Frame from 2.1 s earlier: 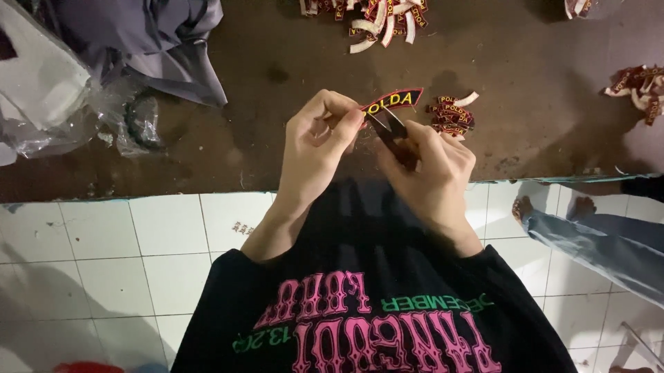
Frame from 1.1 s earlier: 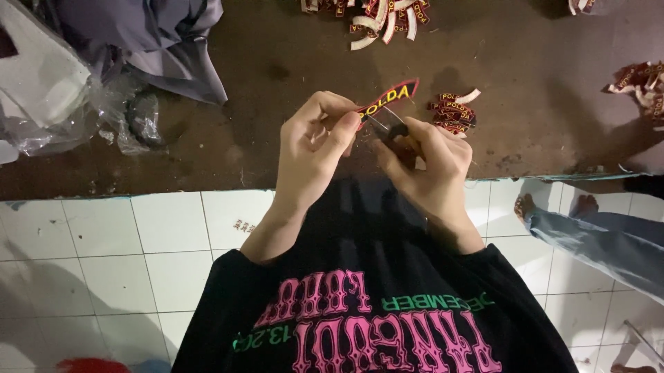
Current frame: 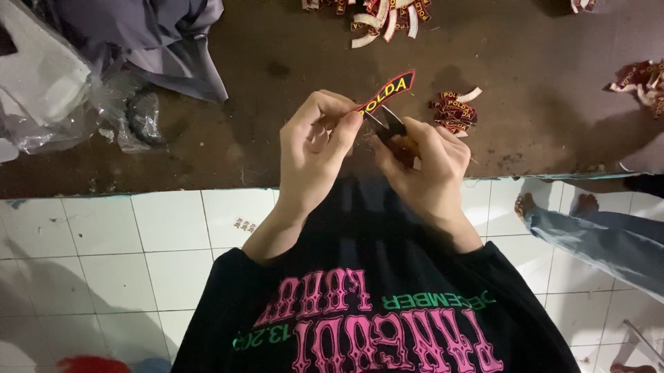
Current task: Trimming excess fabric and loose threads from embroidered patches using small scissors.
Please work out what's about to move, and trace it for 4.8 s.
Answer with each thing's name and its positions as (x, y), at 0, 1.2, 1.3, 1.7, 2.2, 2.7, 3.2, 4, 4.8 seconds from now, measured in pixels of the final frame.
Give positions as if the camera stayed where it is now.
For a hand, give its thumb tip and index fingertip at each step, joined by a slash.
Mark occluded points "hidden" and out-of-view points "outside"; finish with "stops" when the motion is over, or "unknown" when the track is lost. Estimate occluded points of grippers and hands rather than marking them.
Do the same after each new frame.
small thread snip scissors: (393, 131) (389, 133) (389, 131) (390, 132) (388, 134) (445, 127) (418, 154) (388, 136) (384, 130)
curved POLDA embroidered patch: (383, 94) (392, 102) (390, 102) (391, 101) (390, 103) (382, 113) (371, 110) stops
right hand: (374, 140)/(397, 124) (373, 146)/(390, 122) (370, 145)/(389, 122) (375, 143)/(392, 124) (374, 143)/(386, 129) (420, 127)/(425, 95) (389, 160)/(408, 133) (377, 139)/(396, 127) (368, 133)/(380, 116)

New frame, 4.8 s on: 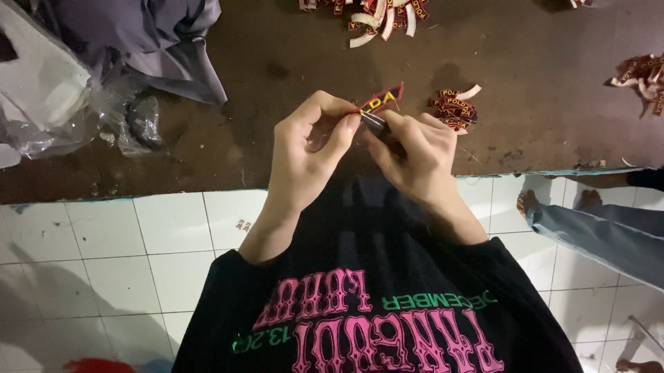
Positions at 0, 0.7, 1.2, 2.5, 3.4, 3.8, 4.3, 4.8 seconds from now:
small thread snip scissors: (382, 130) (391, 133) (438, 121) (395, 127) (409, 138) (393, 152) (433, 129) (411, 129)
curved POLDA embroidered patch: (369, 106) (373, 114) (378, 117) (372, 114) (380, 113) (360, 108) (370, 121) (364, 116)
left hand: (356, 120)/(360, 113) (352, 122)/(362, 119) (359, 124)/(368, 121) (366, 119)/(374, 112) (376, 129)/(380, 117) (357, 111)/(361, 104) (363, 123)/(376, 111) (356, 120)/(370, 106)
right hand: (367, 133)/(378, 115) (377, 141)/(386, 123) (402, 121)/(409, 105) (382, 134)/(404, 121) (387, 117)/(387, 114) (373, 145)/(382, 148) (412, 108)/(406, 109) (396, 131)/(411, 124)

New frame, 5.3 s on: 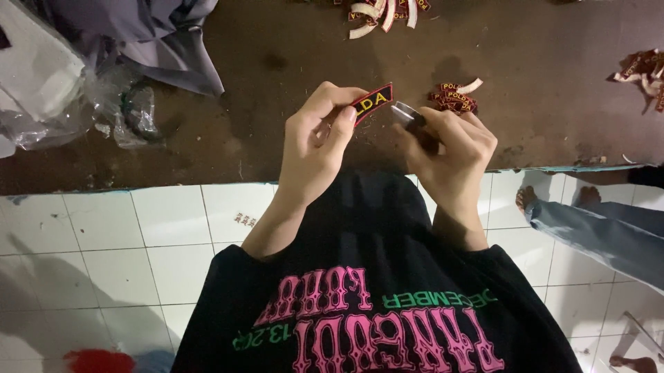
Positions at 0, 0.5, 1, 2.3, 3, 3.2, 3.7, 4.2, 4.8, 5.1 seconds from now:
small thread snip scissors: (413, 120) (400, 119) (392, 119) (449, 106) (449, 106) (457, 110) (414, 131) (396, 125) (462, 112) (476, 136)
curved POLDA embroidered patch: (360, 107) (367, 109) (372, 111) (377, 120) (402, 104) (403, 104) (379, 115) (380, 136) (394, 106) (394, 116)
left hand: (352, 112)/(367, 96) (362, 115)/(372, 103) (369, 113)/(375, 113) (387, 126)/(388, 118) (373, 105)/(382, 102) (311, 77)/(324, 84) (366, 101)/(372, 90) (377, 118)/(384, 113) (363, 109)/(365, 99) (368, 125)/(371, 107)
right hand: (399, 125)/(414, 113) (384, 128)/(409, 115) (381, 130)/(391, 129) (408, 96)/(410, 110) (399, 104)/(400, 112) (409, 103)/(406, 108) (370, 134)/(370, 132) (383, 130)/(390, 135) (419, 104)/(415, 100) (423, 118)/(431, 109)

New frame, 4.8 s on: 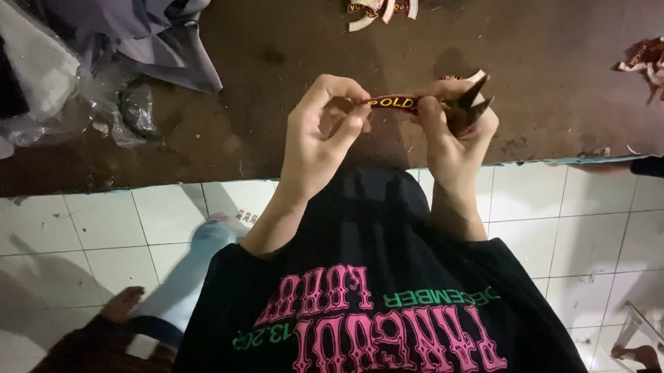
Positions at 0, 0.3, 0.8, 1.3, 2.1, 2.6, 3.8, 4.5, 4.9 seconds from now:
small thread snip scissors: (466, 107) (480, 132) (470, 123) (444, 119) (407, 107) (405, 113) (470, 108) (461, 126) (487, 122)
curved POLDA embroidered patch: (396, 102) (397, 112) (395, 120) (391, 99) (389, 90) (389, 84) (399, 108) (391, 123) (414, 108)
left hand: (365, 105)/(367, 95) (371, 122)/(374, 104) (360, 106)/(377, 109) (367, 104)/(386, 107) (369, 96)/(390, 106) (368, 94)/(383, 113) (327, 111)/(344, 87) (385, 135)/(378, 129) (359, 125)/(374, 120)
right hand: (422, 99)/(418, 95) (426, 114)/(435, 105) (419, 112)/(424, 105) (410, 121)/(432, 91) (397, 119)/(402, 103) (384, 120)/(402, 108) (422, 109)/(418, 110) (413, 116)/(413, 122) (441, 106)/(442, 127)

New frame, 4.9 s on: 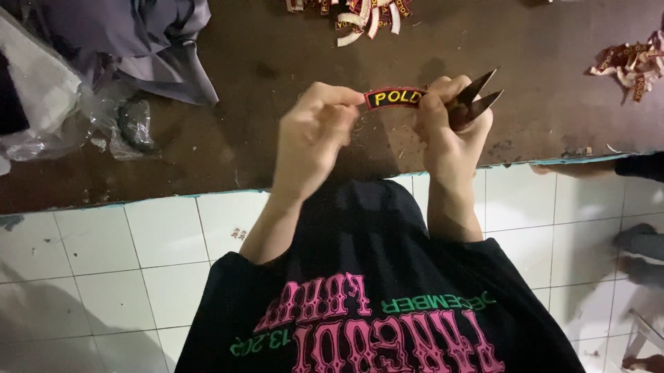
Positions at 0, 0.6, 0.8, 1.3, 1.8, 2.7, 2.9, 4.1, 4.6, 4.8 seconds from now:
small thread snip scissors: (468, 105) (412, 118) (398, 127) (400, 124) (433, 105) (458, 86) (416, 41) (383, 110) (417, 85) (419, 86)
curved POLDA embroidered patch: (400, 96) (388, 129) (385, 129) (387, 131) (389, 105) hidden hidden hidden hidden hidden
curved POLDA embroidered patch: hidden hidden hidden hidden hidden hidden hidden (347, 73) (373, 101) (356, 86)
left hand: (348, 107)/(363, 105) (370, 121)/(379, 120) (371, 127)/(380, 126) (371, 122)/(381, 120) (388, 121)/(380, 107) (317, 94)/(311, 71) (322, 96)/(319, 77) (339, 84)/(353, 89) (358, 105)/(371, 106) (340, 94)/(352, 91)
right hand: (425, 93)/(427, 112) (397, 132)/(400, 118) (382, 143)/(389, 137) (391, 130)/(399, 139) (395, 112)/(399, 115) (453, 94)/(456, 95) (412, 49)/(417, 48) (359, 107)/(355, 75) (397, 79)/(392, 100) (400, 89)/(416, 64)

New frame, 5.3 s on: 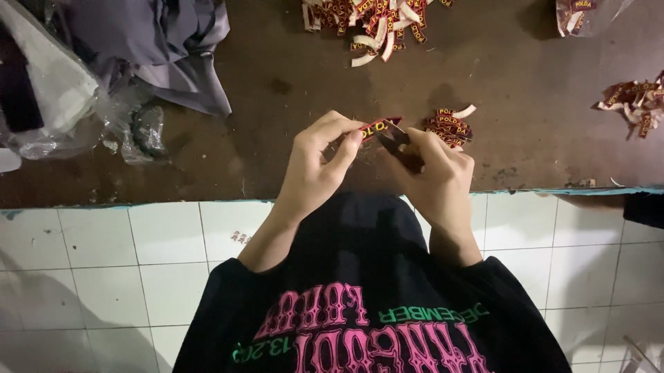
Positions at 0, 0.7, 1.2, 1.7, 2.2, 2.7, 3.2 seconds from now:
small thread snip scissors: (397, 142) (396, 142) (399, 150) (409, 151) (404, 151) (400, 147) (392, 145)
left hand: (360, 133)/(371, 128) (364, 140)/(377, 138) (362, 145)/(373, 140) (366, 141)/(379, 140) (366, 137)/(381, 134) (368, 136)/(380, 132) (369, 133)/(378, 142)
right hand: (382, 151)/(400, 135) (380, 154)/(398, 140) (385, 161)/(399, 151) (393, 157)/(402, 149) (388, 163)/(404, 145) (390, 158)/(406, 143) (384, 155)/(390, 150)

